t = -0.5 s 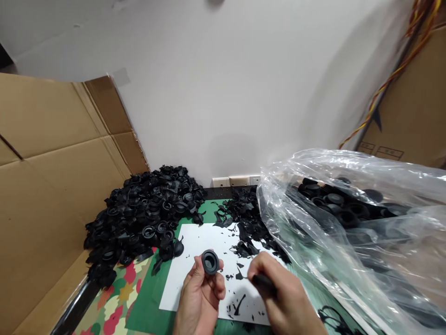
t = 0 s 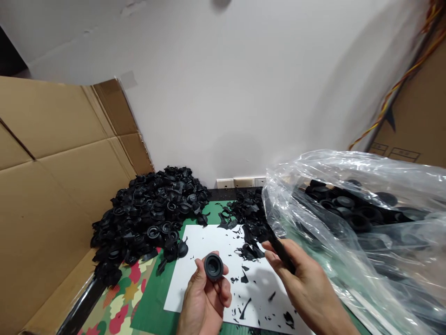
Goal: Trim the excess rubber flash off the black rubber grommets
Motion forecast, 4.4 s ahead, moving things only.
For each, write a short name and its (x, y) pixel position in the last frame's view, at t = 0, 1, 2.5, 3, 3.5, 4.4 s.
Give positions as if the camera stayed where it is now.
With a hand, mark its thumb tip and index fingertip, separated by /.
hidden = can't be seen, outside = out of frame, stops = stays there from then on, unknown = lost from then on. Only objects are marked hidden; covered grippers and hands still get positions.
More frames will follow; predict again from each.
black-handled tweezers: (280, 251) (283, 259) (263, 278) (262, 277) (293, 278) (293, 299)
black ribbed rubber grommet: (213, 266) (214, 271) (237, 283) stops
left hand: (202, 257)/(216, 255) (201, 258)/(215, 256) (242, 284)/(233, 268) (241, 283)/(235, 274) (238, 287)/(237, 279) (237, 287)/(240, 281)
right hand: (269, 250)/(264, 250) (265, 255)/(266, 279) (245, 277)/(246, 293) (245, 278)/(245, 297) (265, 276)/(259, 273) (256, 290)/(254, 289)

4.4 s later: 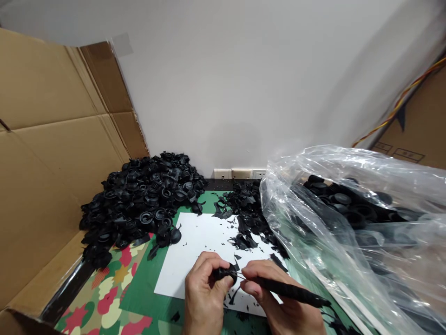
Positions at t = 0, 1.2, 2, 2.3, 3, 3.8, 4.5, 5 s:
black-handled tweezers: (286, 290) (288, 278) (287, 282) (306, 262) (287, 282) (305, 261) (289, 284) (285, 283)
black ribbed rubber grommet: (226, 274) (230, 277) (240, 290) (234, 279) (230, 279) stops
left hand: (228, 275)/(231, 270) (233, 283)/(236, 273) (239, 290)/(242, 284) (237, 286)/(238, 273) (238, 283)/(240, 275) (234, 288)/(238, 277) (236, 287)/(237, 276) (237, 285)/(238, 278)
right hand: (248, 280)/(246, 279) (257, 275)/(251, 273) (266, 268)/(256, 267) (273, 258)/(266, 255) (255, 282)/(249, 278) (271, 258)/(267, 254) (256, 284)/(248, 280) (254, 281)/(247, 280)

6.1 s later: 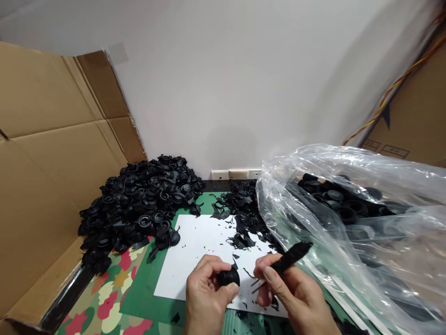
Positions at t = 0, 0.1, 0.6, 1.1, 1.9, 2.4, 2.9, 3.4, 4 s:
black-handled tweezers: (284, 262) (282, 261) (265, 269) (261, 273) (265, 271) (262, 268) (260, 264) (294, 279) (287, 280)
black ribbed rubber grommet: (229, 278) (228, 276) (224, 274) (221, 269) (233, 277) (230, 277) (227, 277) (225, 281) (225, 281)
left hand: (233, 288)/(233, 272) (234, 286)/(232, 270) (230, 282)/(227, 266) (228, 269)/(224, 260) (238, 299)/(235, 264) (238, 284)/(227, 267) (234, 277)/(230, 271) (231, 281)/(233, 277) (230, 281)/(234, 277)
right hand: (264, 264)/(257, 272) (261, 266)/(256, 275) (243, 282)/(242, 286) (240, 288)/(239, 284) (239, 281)/(242, 290) (240, 274)/(238, 291) (239, 269)/(239, 286) (258, 276)/(254, 271) (254, 282)/(248, 279)

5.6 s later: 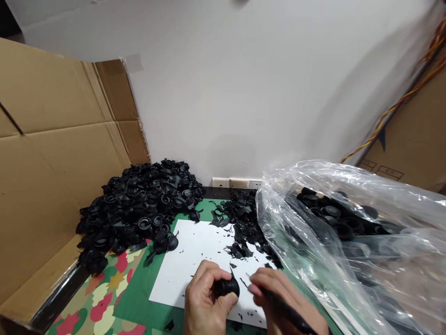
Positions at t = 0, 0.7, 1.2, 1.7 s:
black-handled tweezers: (286, 310) (289, 273) (280, 283) (252, 321)
black ribbed rubber grommet: (227, 288) (221, 281) (222, 283) (224, 292)
left hand: (230, 292)/(234, 282) (224, 288)/(228, 275) (228, 286)/(232, 281) (234, 299)/(239, 300)
right hand: (258, 288)/(250, 287) (259, 272)/(252, 268) (246, 280)/(244, 278) (244, 291)/(236, 293)

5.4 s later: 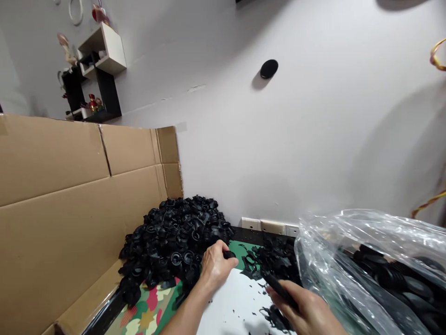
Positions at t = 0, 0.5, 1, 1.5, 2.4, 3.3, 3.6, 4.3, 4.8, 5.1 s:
black-handled tweezers: (280, 290) (262, 277) (258, 271) (300, 236) outside outside outside outside (311, 315) outside
handful of black rubber grommets: (222, 248) (238, 304) (243, 307) (244, 297) (241, 286) stops
black ribbed rubber grommet: hidden hidden hidden hidden (256, 325) outside outside outside outside outside
left hand: (233, 262)/(230, 255) outside outside (233, 293)/(250, 301) outside/(258, 317) outside outside outside outside outside/(261, 331)
right hand: (268, 292)/(273, 305) (251, 270)/(254, 291) (258, 275)/(256, 267) (279, 237)/(286, 246) (275, 328)/(275, 332) outside outside outside (318, 319)/(307, 318) outside

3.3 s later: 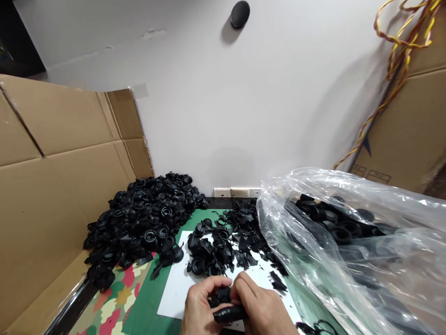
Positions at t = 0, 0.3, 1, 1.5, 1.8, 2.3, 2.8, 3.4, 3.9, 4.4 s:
black-handled tweezers: (231, 314) (235, 330) (235, 327) (265, 256) (259, 288) (236, 330) (275, 255) (259, 293) (271, 229) (280, 266)
black ribbed rubber grommet: (222, 296) (224, 300) (223, 293) (227, 303) (228, 297) (225, 296) (232, 300) (239, 296) (236, 310) (228, 292)
left hand: (235, 312)/(235, 289) (236, 310)/(234, 289) (242, 295)/(236, 288) (233, 306)/(227, 287) (237, 304)/(228, 280) (235, 302)/(240, 285) (239, 310)/(232, 284) (241, 288)/(233, 286) (245, 310)/(232, 306) (230, 291)/(222, 272)
right hand: (240, 301)/(236, 303) (249, 307)/(240, 309) (240, 312)/(233, 309) (269, 257)/(262, 259) (249, 281)/(239, 284) (241, 295)/(235, 300) (270, 253)/(273, 263) (247, 281)/(244, 297) (263, 230)/(265, 241) (264, 262)/(259, 262)

